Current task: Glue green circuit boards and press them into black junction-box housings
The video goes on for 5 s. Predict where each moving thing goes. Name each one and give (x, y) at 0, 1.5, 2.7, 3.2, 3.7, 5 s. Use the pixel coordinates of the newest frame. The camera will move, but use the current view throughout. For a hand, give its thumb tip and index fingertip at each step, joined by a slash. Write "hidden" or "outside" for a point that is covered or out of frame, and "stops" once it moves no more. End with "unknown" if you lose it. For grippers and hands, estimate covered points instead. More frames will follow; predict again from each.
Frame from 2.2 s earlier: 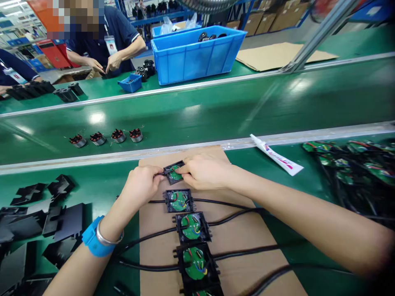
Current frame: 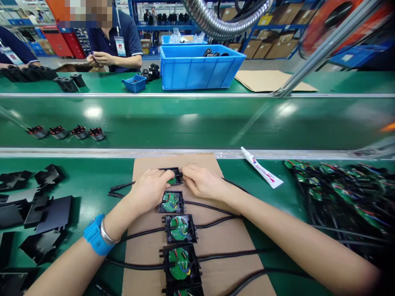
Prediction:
bunch of assembled junction boxes with cables: (179, 229) (179, 229) (174, 206) (141, 142) (80, 130) (80, 130)
left hand: (166, 183)/(171, 179) (151, 176)/(153, 179) (137, 214)/(138, 195) (112, 141)/(111, 138) (82, 144)/(81, 134) (61, 294)/(80, 258)
right hand: (186, 176)/(184, 180) (161, 192)/(161, 186) (253, 215)/(240, 192) unknown

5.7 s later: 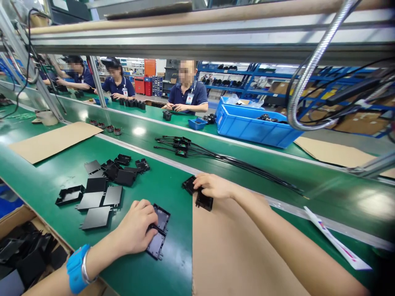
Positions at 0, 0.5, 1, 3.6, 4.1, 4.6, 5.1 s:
black junction-box housing: (160, 218) (200, 191) (228, 203) stops
black junction-box housing: (154, 244) (205, 209) (230, 225) hidden hidden hidden hidden
black junction-box housing: (190, 185) (230, 240) (237, 250) hidden hidden hidden hidden
black junction-box housing: (205, 199) (238, 275) (238, 282) hidden hidden hidden (236, 266)
round green circuit board with cables: hidden hidden hidden hidden outside (358, 251) hidden
round green circuit board with cables: hidden hidden hidden hidden outside (360, 290) hidden
left hand: (156, 229)/(156, 227) (198, 200)/(200, 201) (211, 202)/(210, 193) outside unknown
right hand: (201, 191)/(195, 191) (238, 254)/(238, 262) (239, 269)/(228, 239) unknown

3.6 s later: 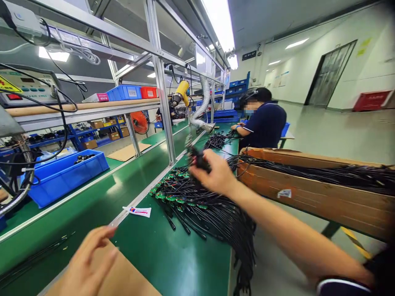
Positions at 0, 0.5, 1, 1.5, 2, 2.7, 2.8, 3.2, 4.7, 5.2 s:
left hand: (127, 253)/(127, 225) outside/(134, 291) outside/(62, 259) unknown
right hand: (191, 171)/(195, 167) (177, 271)/(162, 234) (143, 273)/(134, 217) unknown

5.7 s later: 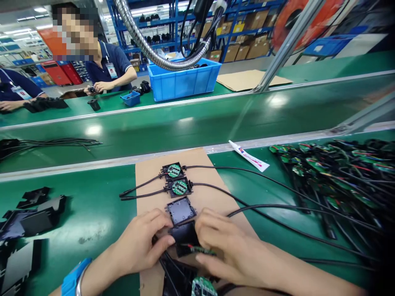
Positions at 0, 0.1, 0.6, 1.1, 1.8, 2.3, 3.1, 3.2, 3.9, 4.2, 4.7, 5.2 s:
white glue tube: (251, 158) (251, 158) (251, 158) (251, 158) (251, 158) (251, 158) (251, 158) (251, 158) (251, 158) (245, 155) (199, 161) (196, 181)
round green circuit board with cables: (201, 249) (198, 224) (183, 212) stops
round green circuit board with cables: (204, 289) (204, 289) (204, 289) (198, 282) (188, 284) (188, 239) stops
round green circuit board with cables: hidden hidden hidden outside outside outside outside outside (202, 289) stops
left hand: (171, 238)/(174, 233) (168, 239)/(169, 239) (153, 219)/(151, 224) (161, 247)/(167, 253) (156, 253)/(158, 262) (152, 239)/(152, 247) (141, 271)/(151, 272) (134, 273)/(146, 269) (154, 277)/(161, 264) (174, 222)/(179, 223) (206, 181)/(203, 189) (201, 191)/(199, 198)
right hand: (201, 252)/(211, 253) (198, 235)/(206, 230) (206, 199)/(204, 204) (223, 274)/(222, 272) (205, 285)/(208, 288) (213, 228)/(213, 236) (237, 289)/(223, 284) (230, 290)/(218, 288) (242, 224)/(236, 225) (237, 151)/(238, 149) (201, 176)/(204, 180) (201, 188)/(200, 199)

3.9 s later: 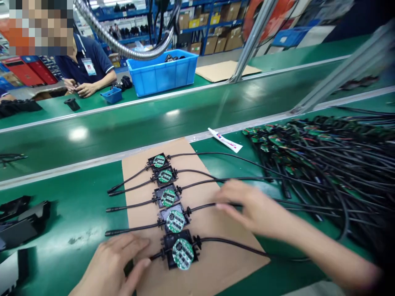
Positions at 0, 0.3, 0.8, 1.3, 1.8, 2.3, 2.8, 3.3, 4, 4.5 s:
white glue tube: (226, 141) (223, 140) (179, 147) (177, 165) (157, 148) (147, 135) (144, 141) (153, 142) (153, 136) (156, 149)
left hand: (146, 255)/(153, 244) (160, 204)/(166, 205) (184, 163)/(184, 172) (180, 172)/(181, 180) (148, 141)/(150, 162) (166, 187)/(169, 175) (167, 187)/(168, 174) (166, 187)/(168, 174) (166, 188)/(167, 175) (169, 204)/(173, 186)
right hand: (219, 198)/(216, 199) (215, 136)/(217, 135) (178, 159)/(183, 163) (179, 169)/(180, 180) (156, 148)/(136, 138) (137, 125)/(143, 138) (136, 133)/(146, 145) (144, 134)/(153, 148) (145, 129)/(154, 142) (148, 137)/(158, 153)

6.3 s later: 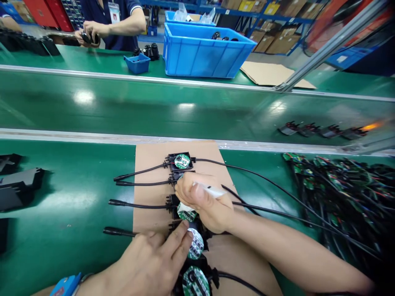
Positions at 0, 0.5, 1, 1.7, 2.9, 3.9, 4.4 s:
white glue tube: (202, 197) (217, 209) (213, 196) (224, 253) (291, 294) outside outside
left hand: (170, 266)/(190, 233) (167, 263)/(190, 232) (168, 263)/(190, 234) outside/(195, 276) outside outside outside
right hand: (195, 187)/(196, 205) (211, 200)/(212, 217) (205, 186)/(206, 202) (222, 248)/(219, 260) outside outside outside

